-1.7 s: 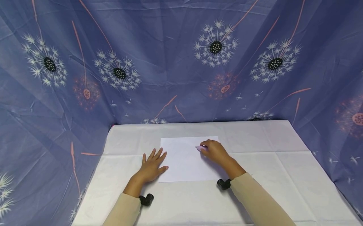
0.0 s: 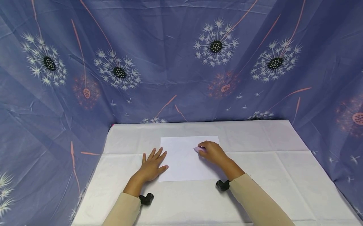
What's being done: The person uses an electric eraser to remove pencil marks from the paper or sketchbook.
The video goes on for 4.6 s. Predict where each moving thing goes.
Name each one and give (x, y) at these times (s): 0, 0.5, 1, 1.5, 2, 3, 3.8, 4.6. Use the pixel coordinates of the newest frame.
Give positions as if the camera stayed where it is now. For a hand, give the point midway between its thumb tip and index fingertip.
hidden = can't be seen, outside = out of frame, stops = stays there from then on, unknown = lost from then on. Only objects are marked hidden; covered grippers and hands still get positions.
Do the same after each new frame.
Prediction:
right hand: (203, 149) (202, 150) (202, 150) (201, 151) (201, 152) (199, 153) (198, 154) (198, 155)

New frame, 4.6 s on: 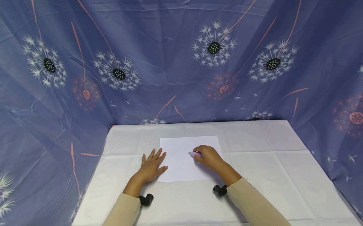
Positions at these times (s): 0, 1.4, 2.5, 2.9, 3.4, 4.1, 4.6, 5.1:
light purple electric eraser: (194, 154) (193, 156) (191, 159) (192, 157) (192, 158) (191, 159) stops
right hand: (197, 155) (196, 156) (195, 158) (194, 159) stops

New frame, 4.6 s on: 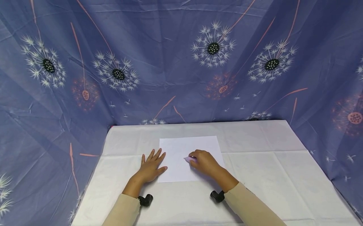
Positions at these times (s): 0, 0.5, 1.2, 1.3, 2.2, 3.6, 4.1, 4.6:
light purple electric eraser: (189, 159) (189, 161) (188, 162) (188, 162) (186, 165) stops
right hand: (192, 161) (192, 161) (191, 163) (191, 163) (190, 165) (188, 167) (188, 168) (190, 165)

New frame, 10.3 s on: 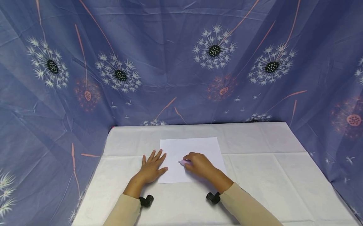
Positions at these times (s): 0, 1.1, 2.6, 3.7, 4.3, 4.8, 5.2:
light purple electric eraser: (184, 163) (185, 161) (186, 159) (188, 155) (187, 155) (189, 154) (189, 153)
right hand: (187, 163) (187, 162) (189, 159) (190, 156) stops

